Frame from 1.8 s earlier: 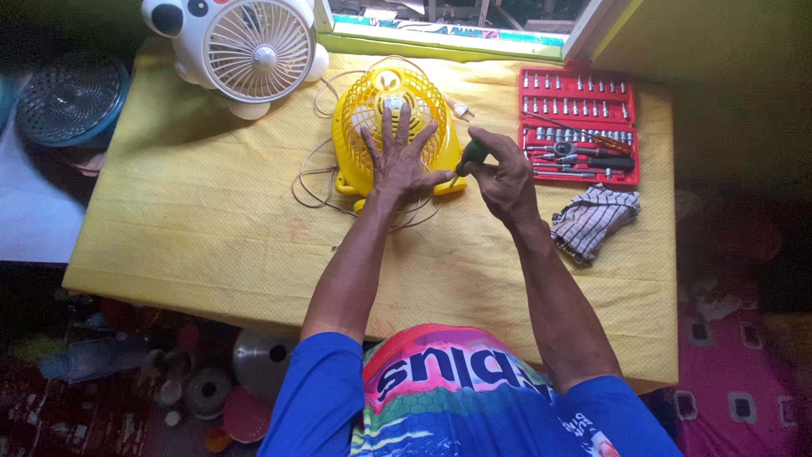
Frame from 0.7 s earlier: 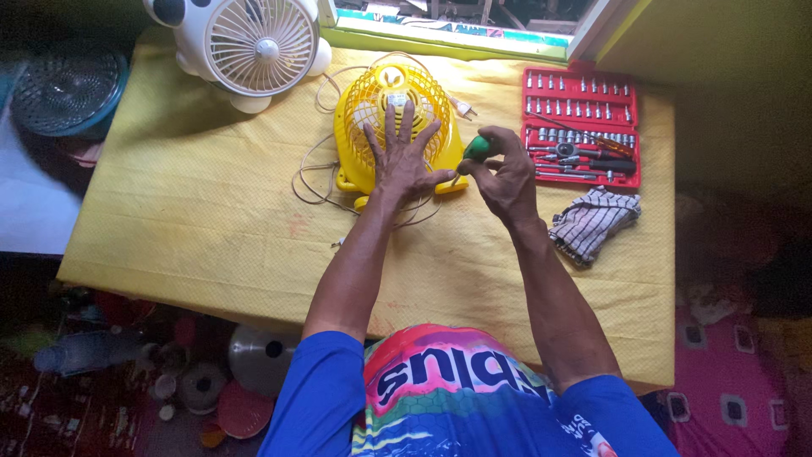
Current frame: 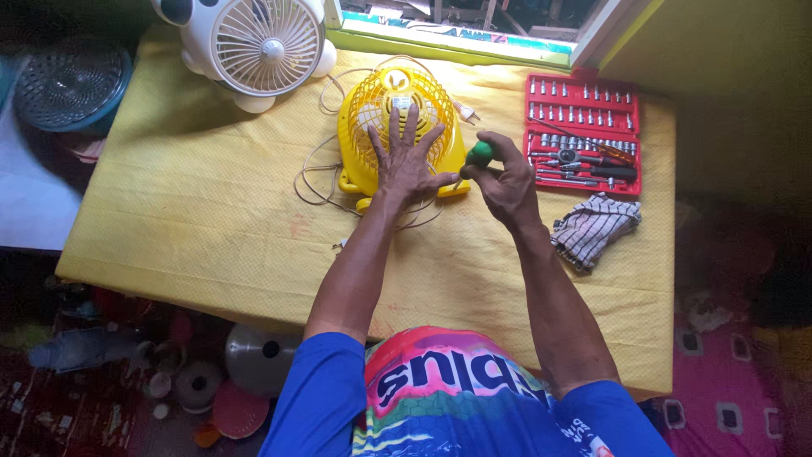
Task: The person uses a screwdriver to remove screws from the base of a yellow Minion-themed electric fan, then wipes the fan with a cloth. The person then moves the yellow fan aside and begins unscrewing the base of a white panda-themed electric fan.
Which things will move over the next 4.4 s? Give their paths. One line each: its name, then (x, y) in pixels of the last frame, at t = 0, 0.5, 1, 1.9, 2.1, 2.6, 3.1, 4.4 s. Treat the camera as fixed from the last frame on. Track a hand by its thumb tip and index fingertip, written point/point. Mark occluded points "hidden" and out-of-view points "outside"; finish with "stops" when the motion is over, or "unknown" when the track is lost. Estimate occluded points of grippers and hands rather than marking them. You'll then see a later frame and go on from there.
green and black screwdriver: (476, 159) (476, 159) (477, 159) (477, 160) (474, 163) (498, 143) (458, 206) (479, 174)
right hand: (470, 167)/(479, 135) (470, 170)/(479, 128) (463, 170)/(483, 134) (463, 172)/(478, 138) (463, 174)/(479, 136) (487, 157)/(513, 98) (446, 197)/(449, 185) (479, 162)/(483, 151)

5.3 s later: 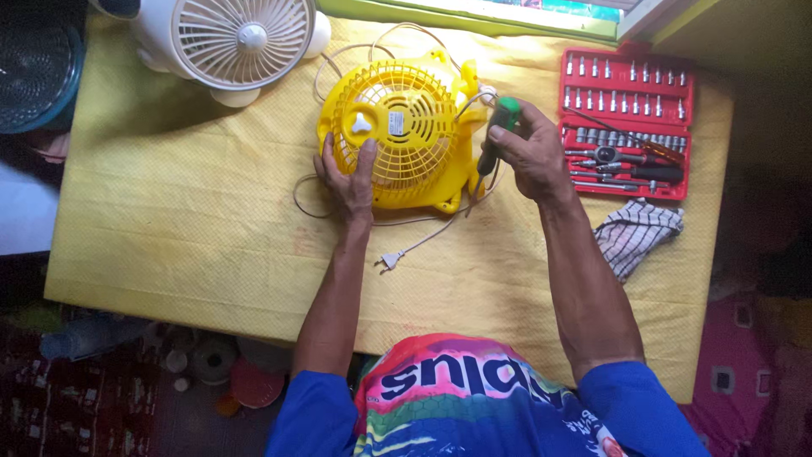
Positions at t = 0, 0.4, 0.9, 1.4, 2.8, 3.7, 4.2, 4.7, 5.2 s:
yellow Minion-themed electric fan: (396, 136) (401, 136) (403, 123) (397, 121) stops
green and black screwdriver: (495, 140) (549, 155) (545, 149) (540, 143) stops
left hand: (371, 145)/(328, 134) (472, 188)/(471, 148) (483, 186)/(472, 157) (479, 182)/(472, 155) stops
right hand: (493, 129)/(491, 107) (541, 157)/(585, 111) (533, 154)/(572, 121) (531, 149)/(569, 116) (523, 145)/(552, 113) (531, 137)/(552, 106) (535, 143)/(550, 109) (532, 143)/(546, 104) (541, 146)/(560, 102)

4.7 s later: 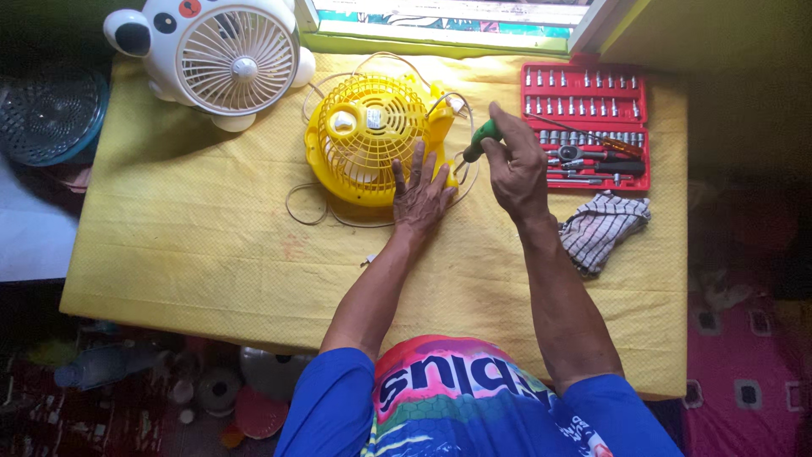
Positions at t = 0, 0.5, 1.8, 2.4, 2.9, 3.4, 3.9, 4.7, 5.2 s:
right hand: (482, 142)/(489, 107) (490, 143)/(498, 103) (483, 144)/(494, 102) (486, 144)/(496, 101) (485, 144)/(498, 101) (479, 145)/(506, 99) (468, 143)/(490, 103) (483, 150)/(500, 98) (474, 149)/(502, 96)

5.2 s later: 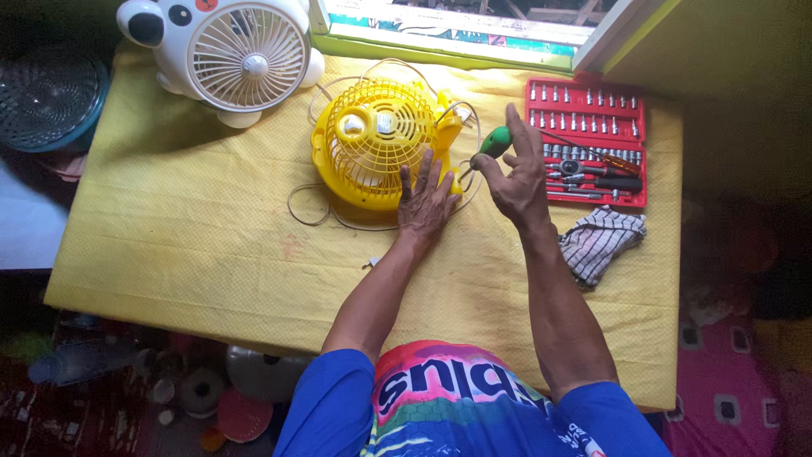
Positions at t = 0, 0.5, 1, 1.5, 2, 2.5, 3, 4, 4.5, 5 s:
green and black screwdriver: (490, 149) (491, 150) (504, 145) (494, 179) (455, 189) (457, 187) (456, 189) (451, 184) (442, 188) (428, 192)
left hand: (458, 196)/(449, 172) (457, 196)/(449, 172) (453, 201)/(450, 175) (417, 220)/(414, 204) (423, 218)/(420, 199) (426, 215)/(427, 197) (428, 214)/(431, 199) (423, 213)/(428, 198) (416, 211)/(420, 203) (408, 215)/(419, 200)
right hand: (479, 159)/(510, 109) (477, 158)/(503, 115) (499, 150)/(532, 111) (491, 184)/(523, 144) (451, 195)/(475, 155) (453, 195)/(476, 155) (452, 194)/(472, 154) (456, 185)/(467, 144) (443, 194)/(452, 151) (431, 200)/(426, 161)

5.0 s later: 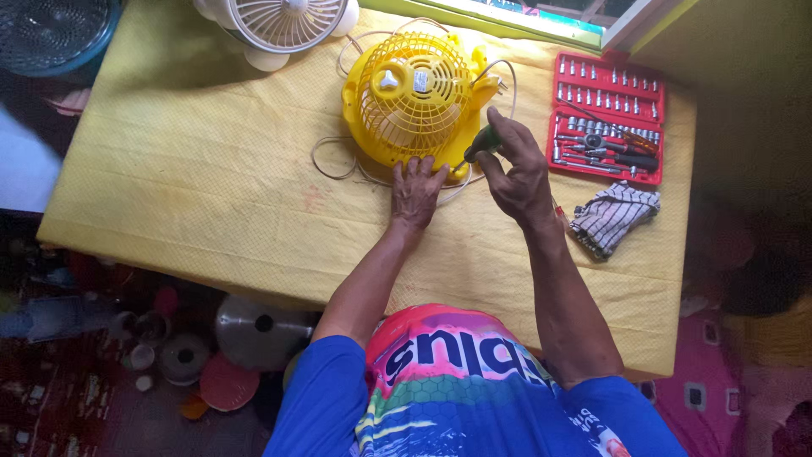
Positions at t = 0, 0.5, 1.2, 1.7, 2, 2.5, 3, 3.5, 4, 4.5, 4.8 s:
green and black screwdriver: (482, 143) (488, 146) (478, 150) (478, 149) (474, 149) (478, 146) (479, 142) (479, 143) (481, 150) (513, 135) (501, 152)
left hand: (433, 180)/(445, 166) (437, 174)/(447, 167) (434, 138)/(429, 106) (433, 137)/(429, 106) (433, 138)/(428, 107) (433, 137)/(430, 104) (433, 136)/(429, 103) (433, 136)/(430, 104) (433, 137)/(429, 104) (433, 142)/(430, 109) (406, 100)/(386, 73)
right hand: (481, 154)/(488, 110) (479, 149)/(495, 112) (471, 151)/(485, 116) (475, 146)/(481, 114) (474, 160)/(482, 106) (469, 152)/(491, 111) (467, 145)/(484, 114) (476, 150)/(487, 107) (466, 158)/(484, 116) (500, 131)/(530, 100) (510, 133)/(513, 126)

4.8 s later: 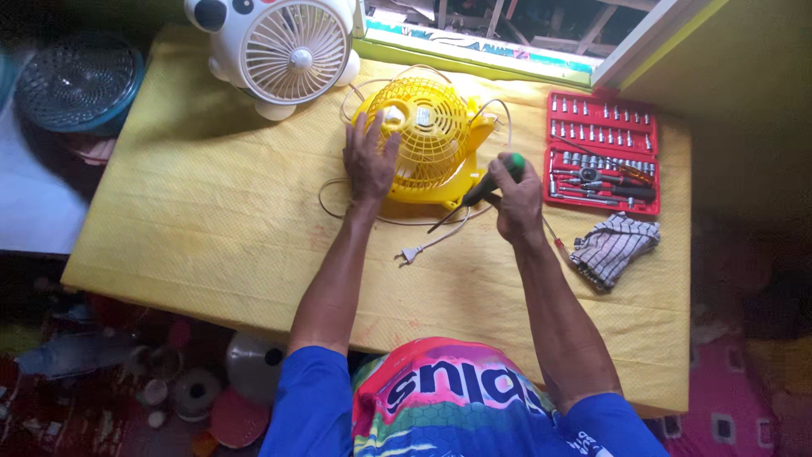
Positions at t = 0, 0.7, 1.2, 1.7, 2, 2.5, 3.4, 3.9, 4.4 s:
green and black screwdriver: (490, 182) (469, 173) (492, 153) (506, 162) (501, 162) (495, 164) (489, 163) stops
left hand: (399, 136)/(379, 113) (394, 107)/(375, 97) (400, 165)/(361, 156) (454, 171)/(453, 142) (456, 182)/(467, 165) (458, 190)/(466, 178) stops
right hand: (497, 164)/(500, 157) (473, 157)/(475, 150) (488, 138)/(491, 130) (497, 160)/(523, 128) (490, 164)/(512, 132) (483, 167)/(504, 135) (485, 171)/(503, 128) (479, 164)/(497, 124) (479, 162)/(491, 135)

